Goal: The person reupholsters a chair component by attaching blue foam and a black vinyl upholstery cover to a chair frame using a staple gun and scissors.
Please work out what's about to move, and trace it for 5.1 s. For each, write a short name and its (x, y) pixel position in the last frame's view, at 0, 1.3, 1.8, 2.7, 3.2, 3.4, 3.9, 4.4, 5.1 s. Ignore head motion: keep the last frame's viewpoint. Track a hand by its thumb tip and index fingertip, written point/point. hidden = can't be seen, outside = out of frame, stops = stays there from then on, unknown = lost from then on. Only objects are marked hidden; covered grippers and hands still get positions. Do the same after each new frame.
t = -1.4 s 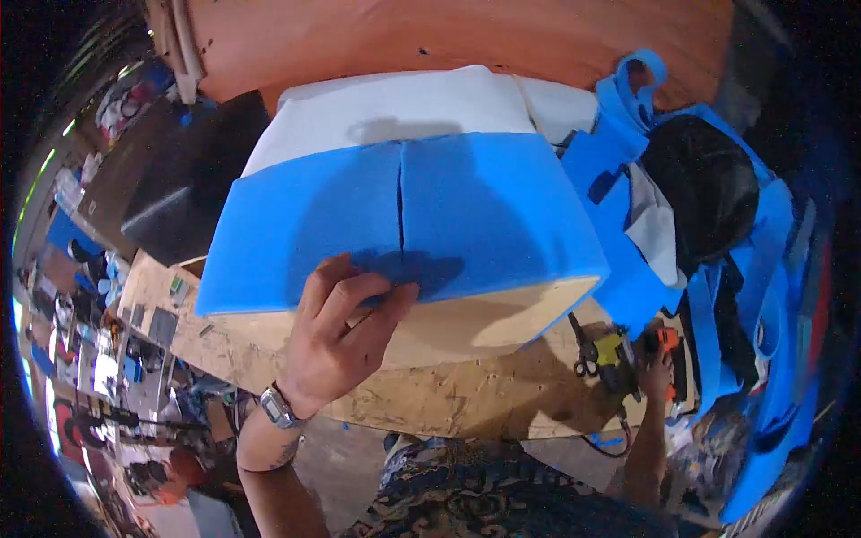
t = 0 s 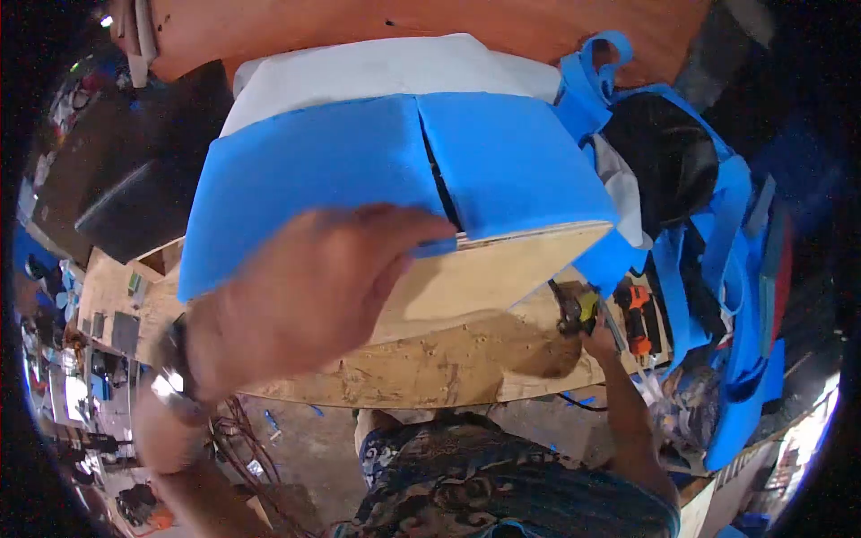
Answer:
foam-padded wooden chair frame: (397, 195) (397, 195) (397, 195) (397, 195) (397, 195) (397, 195) (377, 201) (369, 189) (408, 170)
yellow-green pneumatic staple gun: (581, 309) (614, 401) (594, 302) (676, 438) (644, 360) (636, 323) (640, 301) (641, 297) (642, 283)
left hand: (401, 269)/(433, 232) (432, 226)/(474, 224) (444, 216)/(470, 212) (451, 160)/(535, 121) (297, 275)/(353, 159) (291, 315)/(294, 185) (179, 295)/(206, 261) (164, 244)/(196, 187) (411, 254)/(417, 213)
right hand: (581, 334)/(602, 310) (538, 472)/(584, 433) (498, 331)/(510, 359) (644, 462)/(655, 446) (626, 379)/(642, 359) (625, 352)/(641, 334) (625, 316)/(643, 297) (660, 203)/(636, 172) (493, 251)/(487, 219)

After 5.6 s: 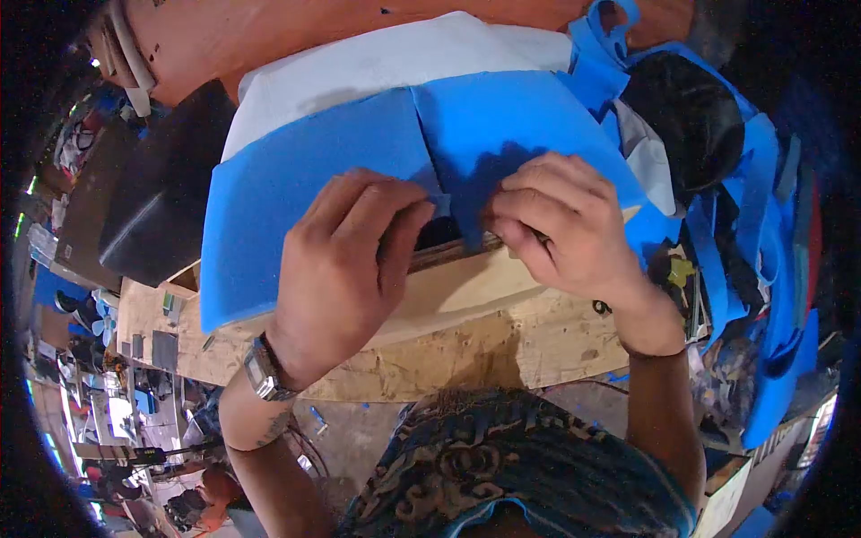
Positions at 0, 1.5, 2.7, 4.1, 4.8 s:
yellow-green pneumatic staple gun: (682, 278) (682, 278) (676, 271) (575, 274) (554, 247)
left hand: (416, 215)/(415, 206) (439, 272)/(438, 240) (458, 291)/(464, 258) (454, 324)/(458, 269) (469, 346)/(467, 291)
right hand: (503, 227)/(501, 208) (506, 259)/(492, 230) (657, 278)/(685, 268) (537, 400)/(576, 378) (553, 361)/(567, 359)

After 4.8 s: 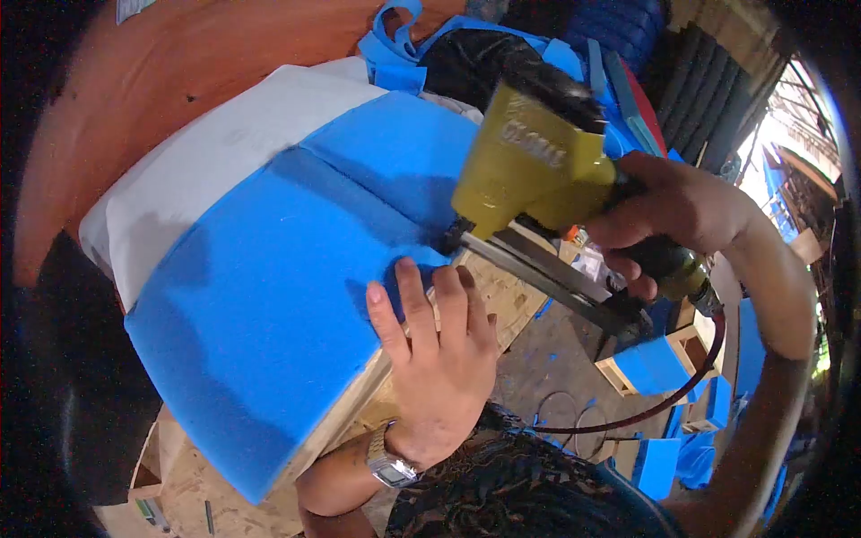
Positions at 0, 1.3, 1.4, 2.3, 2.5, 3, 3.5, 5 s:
foam-padded wooden chair frame: (296, 262) (291, 270) (292, 265) (323, 242) (308, 240) (361, 259) (409, 404) (464, 373)
yellow-green pneumatic staple gun: (558, 188) (522, 222) (521, 221) (520, 240) stops
black vinyl upholstery cover: hidden hidden hidden hidden hidden hidden (327, 247) (440, 297)
left hand: (483, 326)/(462, 281) (236, 435)/(201, 416) (288, 428)/(247, 412) (201, 394)/(159, 372) (233, 372)/(154, 353) (402, 489)/(248, 507) outside (321, 489)/(324, 494)
right hand: (601, 242)/(591, 249) (530, 241)/(523, 217) (527, 239)/(524, 215) (482, 179)/(450, 156) (502, 114)/(455, 99) (558, 178)/(519, 123) (640, 332)/(618, 276) (563, 236)/(573, 208)

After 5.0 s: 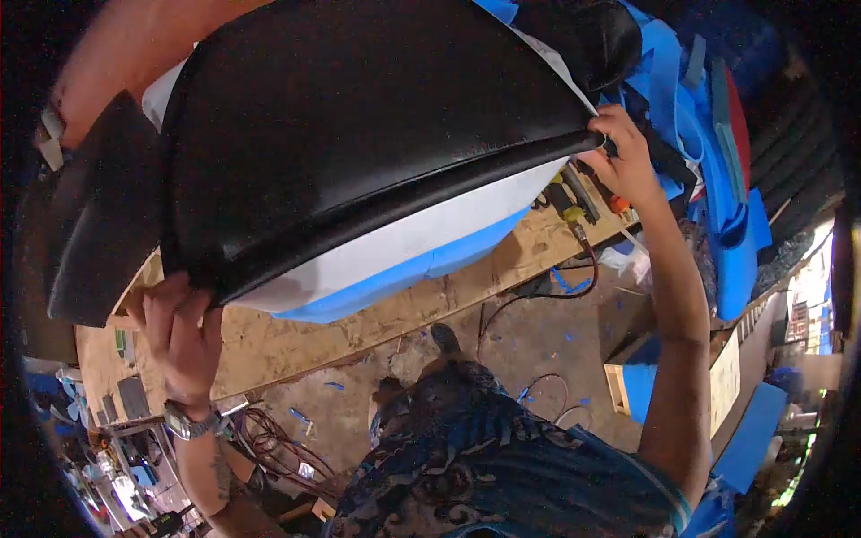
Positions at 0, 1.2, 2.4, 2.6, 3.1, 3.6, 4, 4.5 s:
foam-padded wooden chair frame: (397, 249) (372, 149) (484, 155) (484, 155) (453, 229) (393, 290) (307, 314) (344, 264)
black vinyl upholstery cover: (370, 134) (356, 125) (381, 117) (343, 165) (329, 183) (296, 188) (253, 180) (248, 156)
left hand: (207, 297)/(199, 294) (140, 263)/(143, 242) (544, 169)/(536, 159) (556, 199)/(549, 190) (362, 349)/(325, 406) (323, 382)/(282, 408) (184, 353)/(164, 354) (117, 254)/(116, 234)
right hand: (574, 155)/(593, 125) (508, 233)/(507, 181) (496, 104)/(490, 97) (479, 136)/(471, 133) (433, 111)/(420, 102) (373, 93)/(363, 82) (384, 79)/(380, 66) (504, 123)/(496, 117)

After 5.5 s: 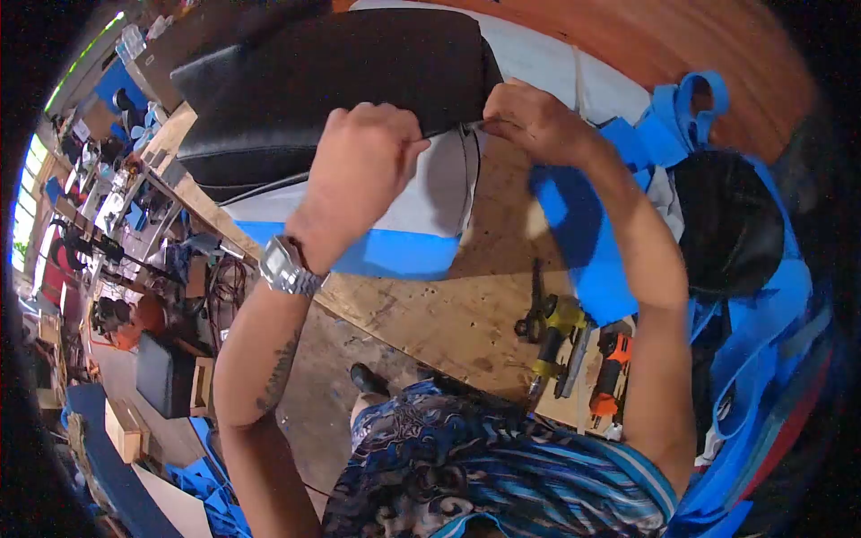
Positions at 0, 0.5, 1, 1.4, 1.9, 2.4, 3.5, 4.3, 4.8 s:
foam-padded wooden chair frame: (397, 222) (397, 222) (397, 222) (342, 234) (342, 254) (327, 251) (327, 251) (305, 273) (230, 258)
black vinyl upholstery cover: (350, 87) (352, 130) (350, 117) (345, 119) (338, 140) (347, 142) (350, 168) (319, 156) (246, 161)
left hand: (415, 157)/(410, 145) (435, 275)/(440, 265) (292, 212)/(311, 215) (309, 209)/(325, 208) (178, 184)/(185, 180) (364, 241)/(385, 237) (394, 268)/(398, 267) (209, 233)/(220, 232) (203, 232)/(214, 243)
right hand: (490, 127)/(497, 115) (490, 216)/(480, 207) (476, 113)/(475, 101) (479, 121)/(471, 118) (298, 268)/(295, 263) (471, 169)/(457, 176) (455, 238)/(452, 230) (458, 242)/(464, 219) (297, 276)/(289, 276)

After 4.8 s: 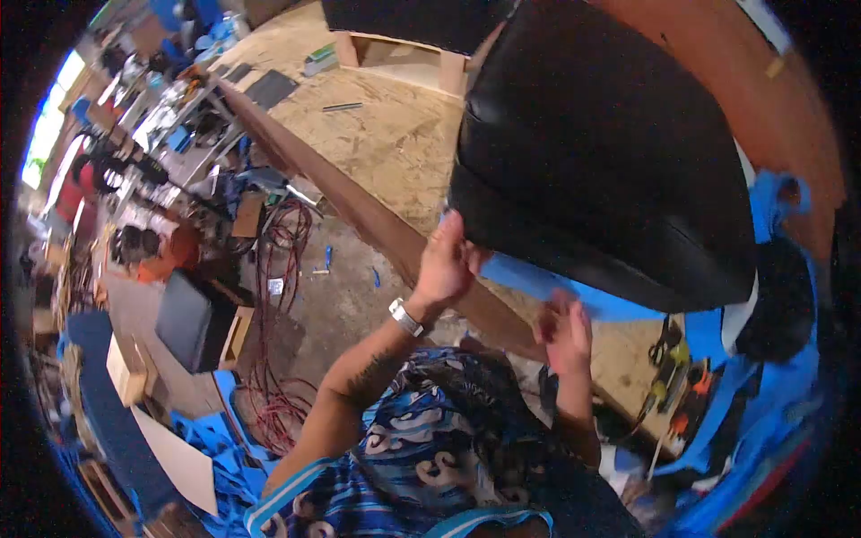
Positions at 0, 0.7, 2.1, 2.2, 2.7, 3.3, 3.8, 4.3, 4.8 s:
foam-padded wooden chair frame: (565, 285) (436, 187) (502, 257) (511, 267) (623, 316) (563, 228) (563, 228) (563, 228) (567, 188)
black vinyl upholstery cover: (599, 161) (574, 178) (606, 199) (606, 195) (661, 221) (669, 216) (637, 199) (628, 207) (634, 202)
left hand: (452, 211)/(475, 235) (432, 257)/(444, 268) (497, 175)/(517, 183) (525, 212)/(537, 227) (544, 228)/(568, 249) (541, 160)/(552, 176) (556, 182)/(551, 186) (565, 115)/(578, 130) (520, 211)/(526, 212)
right hand: (581, 303)/(559, 297) (543, 280)/(537, 273) (558, 319)/(550, 311) (573, 340)/(574, 327) (705, 337)/(701, 328) (616, 304)/(601, 282) (591, 256)/(577, 248) (564, 285)/(557, 274) (637, 364)/(639, 346)

